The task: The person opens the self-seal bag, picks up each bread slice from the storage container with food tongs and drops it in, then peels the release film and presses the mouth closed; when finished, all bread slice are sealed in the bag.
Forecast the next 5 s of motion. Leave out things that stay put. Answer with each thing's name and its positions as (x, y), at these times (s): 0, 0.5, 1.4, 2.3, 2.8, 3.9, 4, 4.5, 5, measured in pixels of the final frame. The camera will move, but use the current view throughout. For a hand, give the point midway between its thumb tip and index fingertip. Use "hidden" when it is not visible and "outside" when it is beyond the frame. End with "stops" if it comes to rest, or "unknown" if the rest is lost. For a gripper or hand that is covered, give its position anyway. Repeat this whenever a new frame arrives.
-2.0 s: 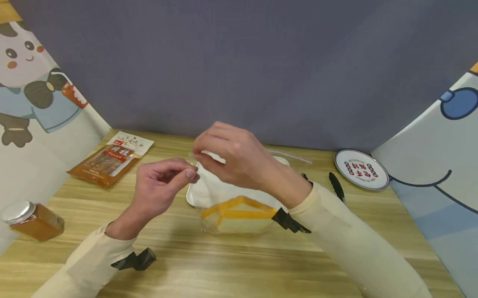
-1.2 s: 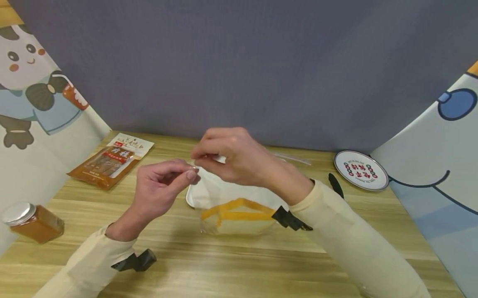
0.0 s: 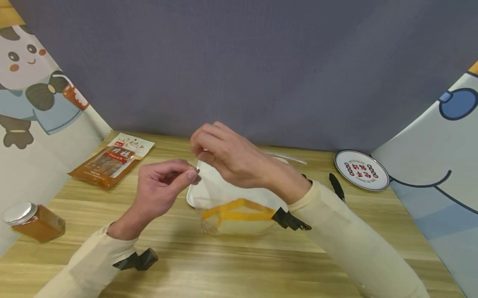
right hand: (196, 157) (203, 155) (196, 167) (200, 164) (202, 152) (198, 164) (198, 165) (197, 162) (202, 159)

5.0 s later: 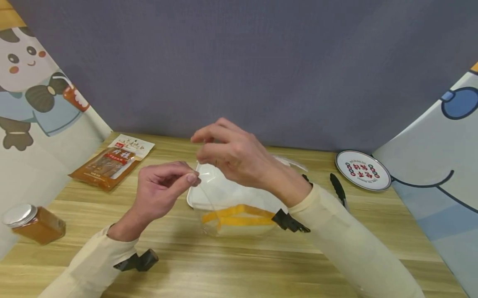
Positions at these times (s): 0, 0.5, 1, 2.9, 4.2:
thin release film strip: (243, 160) (243, 158) (234, 152) (384, 180) hidden
right hand: (202, 160) (209, 154) (235, 151) (404, 181) (318, 239)

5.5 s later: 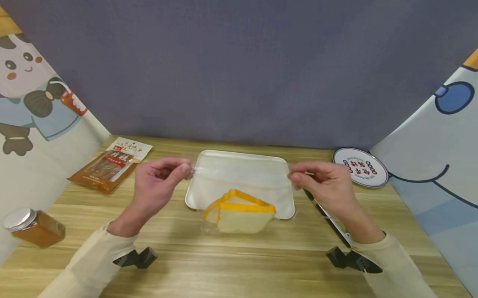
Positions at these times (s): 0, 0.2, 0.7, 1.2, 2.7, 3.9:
left hand: (190, 166) (190, 165) (192, 168) (191, 173) (194, 182) unknown
right hand: (295, 176) (296, 175) (301, 178) (305, 186) (301, 190) unknown

